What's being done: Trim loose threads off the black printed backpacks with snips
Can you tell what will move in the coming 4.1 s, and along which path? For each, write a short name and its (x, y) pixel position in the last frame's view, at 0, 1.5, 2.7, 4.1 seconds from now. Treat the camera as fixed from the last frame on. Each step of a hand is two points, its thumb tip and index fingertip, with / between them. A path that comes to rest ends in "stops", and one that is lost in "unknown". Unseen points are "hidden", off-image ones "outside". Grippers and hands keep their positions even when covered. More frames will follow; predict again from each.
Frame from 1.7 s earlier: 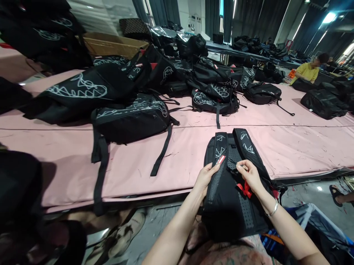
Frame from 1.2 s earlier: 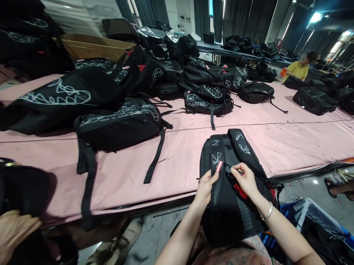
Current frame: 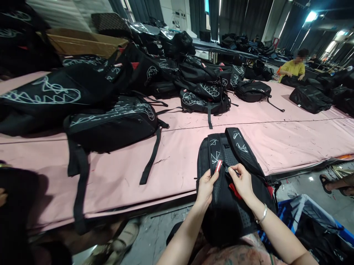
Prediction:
black backpack with white print: (231, 190) (228, 189) (224, 187) (224, 189)
thread snips with red tassel: (232, 169) (221, 158) (215, 154) (212, 156)
left hand: (219, 172)/(218, 166) (203, 182)/(206, 171) (200, 181)/(204, 172) (204, 178)/(206, 170)
right hand: (230, 169)/(230, 171) (219, 162)/(219, 161) (214, 160)/(214, 158) (209, 164)/(211, 161)

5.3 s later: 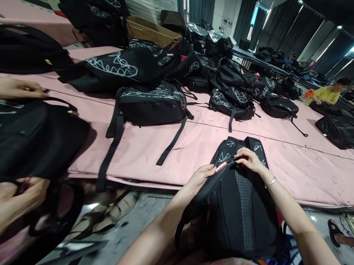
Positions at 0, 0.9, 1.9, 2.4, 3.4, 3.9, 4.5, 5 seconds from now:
black backpack with white print: (242, 202) (241, 201) (243, 202) (242, 203) (251, 214) (246, 206) (264, 152) (280, 155)
thread snips with red tassel: (238, 157) (234, 161) (284, 182) (278, 189) (265, 205) (284, 193) (264, 219) (287, 211)
left hand: (220, 171)/(221, 169) (225, 171)/(224, 171) (203, 175)/(202, 169) (222, 171)/(222, 178) (258, 182)/(253, 185) (225, 165)/(227, 174) (236, 147)/(231, 129) (289, 188)/(286, 181)
right hand: (236, 161)/(235, 158) (233, 167)/(231, 164) (281, 181)/(277, 180) (273, 188)/(270, 188) (262, 202)/(257, 202) (283, 187)/(275, 184) (264, 206)/(273, 194) (286, 209)/(283, 205)

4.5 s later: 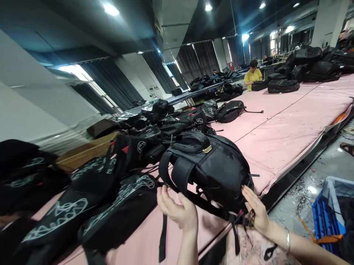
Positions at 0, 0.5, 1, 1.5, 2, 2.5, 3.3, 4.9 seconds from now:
black backpack with white print: (210, 171) (212, 167) (214, 167) (214, 166) (216, 168) (217, 176) (210, 186) (195, 197)
thread snips with red tassel: (251, 216) (251, 196) (241, 189) (237, 188) (248, 177) (240, 151) (227, 170) (231, 166)
left hand: (181, 193)/(167, 185) (229, 186)/(224, 183) (223, 185)/(224, 189) (223, 186)/(225, 189) (204, 192)/(201, 185) (196, 175)/(193, 165) (191, 162)/(194, 166) (135, 191)/(136, 182)
right hand: (248, 203)/(242, 190) (247, 197)/(248, 194) (244, 188)/(243, 199) (239, 185)/(240, 196) (250, 176)/(243, 179) (229, 153)/(232, 157) (224, 176)/(225, 165) (225, 170)/(225, 165)

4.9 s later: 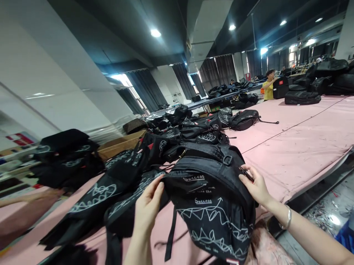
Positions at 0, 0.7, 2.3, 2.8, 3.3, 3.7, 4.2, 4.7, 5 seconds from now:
black backpack with white print: (210, 199) (214, 204) (204, 203) (202, 207) (243, 199) (241, 203) stops
thread snips with red tassel: (247, 174) (239, 181) (266, 213) (243, 230) (241, 225) (240, 228) (232, 240) (229, 240) (228, 240)
left hand: (162, 183)/(162, 176) (219, 210)/(208, 206) unknown
right hand: (241, 177)/(240, 171) (235, 186)/(231, 187) (260, 213)/(254, 205) (241, 218)/(234, 206) (248, 225)/(234, 219) (236, 230)/(237, 224) (233, 243)/(233, 240) (229, 244)/(229, 244) (228, 246)/(228, 243)

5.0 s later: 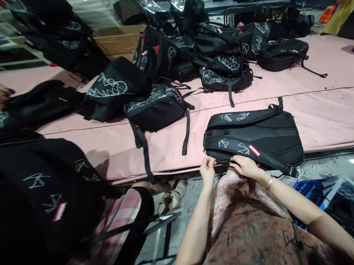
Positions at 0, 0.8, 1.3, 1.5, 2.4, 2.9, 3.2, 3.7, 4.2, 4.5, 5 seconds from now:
black backpack with white print: (253, 140) (253, 141) (254, 142) (255, 151) (256, 165) (258, 168) stops
thread snips with red tassel: (232, 161) (232, 167) (257, 184) (268, 192) (288, 187) (246, 136) (242, 143) (237, 143) (259, 132) (260, 134) (260, 135)
left hand: (214, 158)/(214, 160) (199, 153)/(206, 162) (229, 127)/(223, 116) (227, 143)/(223, 133) (227, 135)/(226, 134) (224, 136)/(224, 140) (225, 138)/(225, 142) (225, 139)/(225, 142) (242, 135)/(243, 133) (240, 136)/(241, 140) (241, 137)/(241, 142)
right hand: (231, 164)/(231, 162) (229, 170)/(230, 170) (260, 188)/(257, 185) (268, 195)/(264, 190) (282, 186)/(280, 186) (242, 137)/(243, 137) (242, 144)/(242, 144) (236, 143)/(237, 143) (257, 133)/(260, 127) (258, 135)/(259, 130) (259, 136)/(259, 131)

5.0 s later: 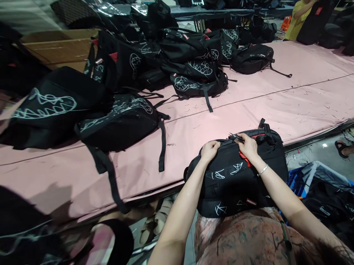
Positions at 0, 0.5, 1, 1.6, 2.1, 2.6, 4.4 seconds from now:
black backpack with white print: (240, 174) (240, 174) (237, 173) (188, 166) (171, 172) (172, 172) (174, 175)
thread snips with red tassel: (238, 138) (237, 138) (285, 144) (236, 200) (233, 152) (207, 135) (208, 143)
left hand: (220, 143)/(220, 148) (217, 146)/(218, 143) (191, 200)/(196, 195) (171, 145)/(164, 138) (196, 188)/(190, 177) (201, 202)/(195, 184) (179, 213)/(187, 209)
right hand: (237, 140)/(237, 135) (236, 140)/(235, 137) (283, 143)/(280, 143) (234, 195)/(234, 201) (227, 154)/(227, 157) (204, 137)/(208, 139) (202, 145)/(205, 148)

